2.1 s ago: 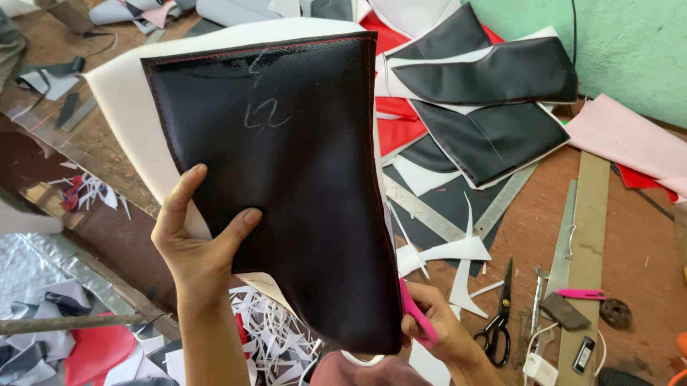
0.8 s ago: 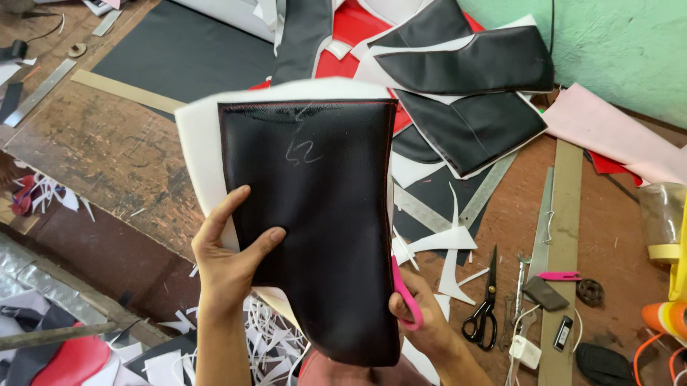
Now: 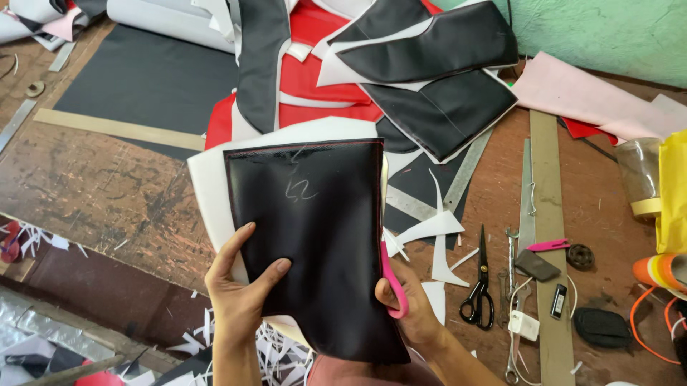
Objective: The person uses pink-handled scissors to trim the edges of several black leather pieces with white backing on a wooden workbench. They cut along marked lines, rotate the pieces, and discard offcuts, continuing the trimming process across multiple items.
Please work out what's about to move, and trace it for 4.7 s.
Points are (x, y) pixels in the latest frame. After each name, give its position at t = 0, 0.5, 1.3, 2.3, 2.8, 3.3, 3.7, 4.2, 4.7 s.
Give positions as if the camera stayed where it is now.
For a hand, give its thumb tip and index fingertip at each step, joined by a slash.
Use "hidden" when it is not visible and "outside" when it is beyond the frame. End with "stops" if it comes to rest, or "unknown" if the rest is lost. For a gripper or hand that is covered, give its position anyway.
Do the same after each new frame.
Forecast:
pink-handled scissors: (385, 249) (396, 235) (411, 328) (406, 328) (409, 330) (411, 336) (403, 328) (396, 330) (395, 329)
black boot-shaped leather piece marked 25: (311, 236) (306, 240) (285, 274) (302, 276) (322, 281) (327, 288) (327, 291) (326, 294) (326, 298)
left hand: (287, 263)/(255, 225) (280, 272)/(252, 233) (229, 301)/(247, 257) (257, 295)/(277, 256) (272, 295)/(292, 265) (277, 297)/(300, 268) (279, 298)/(304, 269) (276, 298)/(305, 271) (280, 300)/(313, 276)
right hand: (380, 281)/(358, 259) (398, 274)/(372, 264) (445, 357)/(405, 352) (432, 354)/(406, 360) (429, 359)/(406, 364) (423, 361)/(407, 369) (410, 359)/(388, 350) (406, 363)/(389, 355) (401, 361)/(388, 346)

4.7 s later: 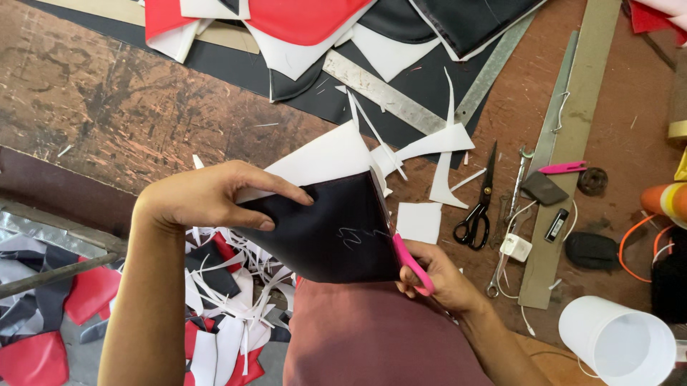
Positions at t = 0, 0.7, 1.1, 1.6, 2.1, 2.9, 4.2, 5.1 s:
pink-handled scissors: (397, 238) (392, 226) (399, 213) (414, 222) (429, 267) (411, 264) (370, 235) (376, 219)
black boot-shaped leather piece marked 25: (324, 228) (325, 227) (312, 201) (327, 167) (279, 171) (270, 199) (259, 189) (275, 201)
left hand: (268, 232)/(307, 202) (291, 216)/(320, 197) (260, 219)/(232, 204) (281, 192)/(234, 146) (257, 217)/(191, 132) (253, 224)/(192, 166) (242, 217)/(207, 159) (255, 230)/(232, 174)
right hand: (402, 273)/(387, 250) (392, 256)/(378, 242) (378, 241)/(378, 242) (383, 258)/(377, 252) (454, 309)/(416, 289) (433, 305)/(404, 287) (372, 266)/(361, 263) (380, 252)/(364, 241)

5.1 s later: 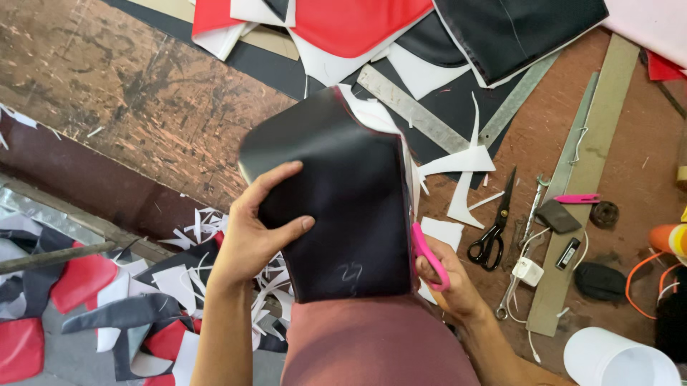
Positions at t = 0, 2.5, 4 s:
pink-handled scissors: (416, 229) (435, 75) (412, 251)
black boot-shaped leather piece marked 25: (335, 198) (351, 130) (224, 141)
left hand: (312, 224)/(299, 169) (319, 174)/(292, 106) (186, 192)/(109, 47)
right hand: (421, 261)/(400, 251) (356, 163)/(344, 152) (441, 288)/(399, 256)

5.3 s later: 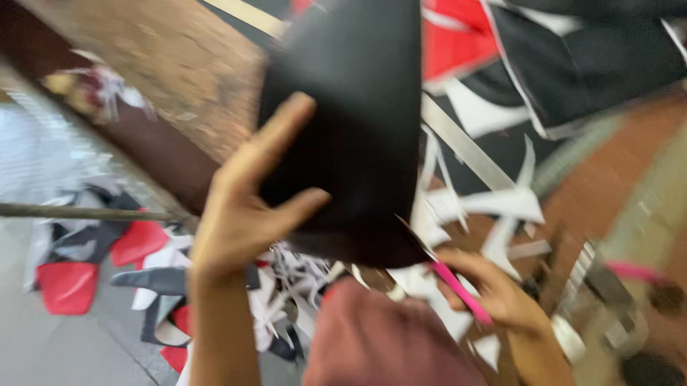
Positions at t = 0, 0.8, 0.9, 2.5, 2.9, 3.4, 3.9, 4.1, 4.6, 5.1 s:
pink-handled scissors: (440, 268) (468, 269) (471, 269) hidden (427, 249) (428, 248) (449, 229) (447, 231) (457, 238) (465, 223)
black boot-shaped leather piece marked 25: (349, 134) (433, 160) (415, 133) (360, 141) (319, 137) (332, 145) (381, 202) (383, 182) (392, 197) (407, 213)
left hand: (328, 200)/(309, 102) (336, 234)/(317, 164) (326, 224)/(308, 143) (318, 209)/(287, 123) (307, 212)/(263, 135) (322, 217)/(285, 142) (354, 237)/(339, 166) (359, 238)/(342, 165) (365, 253)/(359, 184) (369, 266)/(374, 202)
right hand: (452, 303)/(440, 268) (406, 239)/(392, 193) (425, 247)/(412, 202) unknown

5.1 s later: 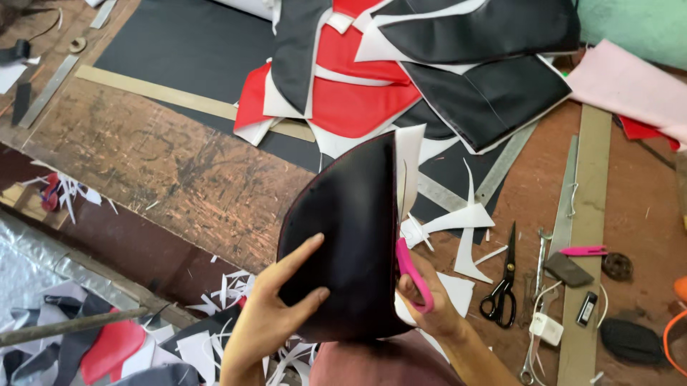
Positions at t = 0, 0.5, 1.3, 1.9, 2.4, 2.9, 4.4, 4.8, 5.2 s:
pink-handled scissors: (401, 242) (412, 245) (422, 231) (421, 249) (447, 255) (494, 278) (504, 335) (541, 327) (537, 348)
black boot-shaped leather piece marked 25: (346, 241) (363, 256) (286, 317) hidden hidden hidden hidden hidden hidden
bunch of white foam offcuts: (440, 227) (440, 227) (440, 227) (440, 227) (395, 279) (422, 292) hidden hidden hidden
wide white foam strip: hidden hidden hidden (367, 204) (367, 204) (367, 204) (368, 245) hidden hidden
thin white foam strip: hidden hidden hidden hidden hidden hidden (474, 289) (474, 289) (454, 301)
left hand: (325, 297)/(316, 239) (345, 318)/(344, 262) (266, 361)/(271, 310) outside (416, 337)/(410, 278) (418, 336)/(425, 328) (389, 310)/(389, 284) (419, 344)/(414, 307) (416, 323)/(427, 310)
right hand: (399, 282)/(380, 267) (409, 276)/(390, 259) (426, 260)/(400, 260) (425, 275)/(413, 280) (446, 280)/(437, 284) (488, 303)/(475, 308) (494, 355)/(491, 365) (528, 347)/(515, 348) (524, 368)/(513, 369)

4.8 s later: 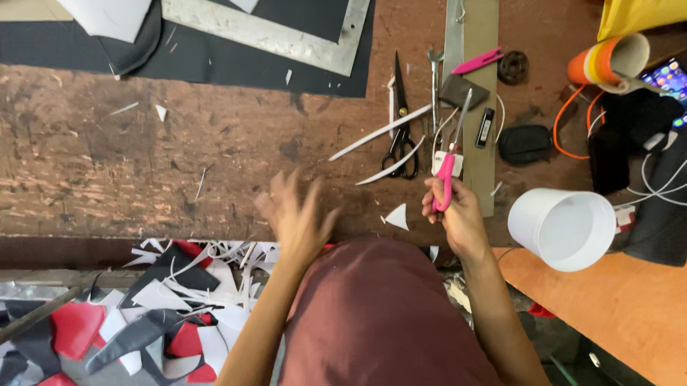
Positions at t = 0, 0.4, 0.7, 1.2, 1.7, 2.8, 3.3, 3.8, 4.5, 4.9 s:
pink-handled scissors: (451, 154) (448, 173) (416, 173) (427, 166) (397, 159) (360, 158) (355, 159) (403, 147) (370, 167) (364, 162)
rectangular black leather panel with chalk line: outside outside outside outside outside outside outside outside (299, 116) (246, 145)
long curved black leather piece with white backing: hidden hidden hidden hidden hidden hidden hidden outside outside (150, 7)
thin white foam strip: (378, 133) (360, 151) (225, 229) hidden hidden hidden hidden hidden hidden hidden
thin curved white foam strip: (393, 166) (393, 166) (393, 166) (393, 166) (369, 170) (356, 175) stops
left hand: (335, 216)/(318, 183) (328, 191)/(335, 173) (259, 262)/(255, 242) (371, 242)/(382, 218) (393, 240)/(408, 223) (305, 224)/(305, 214) outside outside (269, 210)/(263, 206) (162, 247)/(158, 248)
right hand: (438, 182)/(427, 183) (436, 199)/(428, 200) (412, 202)/(409, 210) (420, 194)/(414, 197) (393, 187)/(391, 195) (358, 190)/(356, 193) (359, 198)/(350, 188) (388, 182)/(380, 178) (370, 189)/(358, 191) (366, 188)/(357, 191)

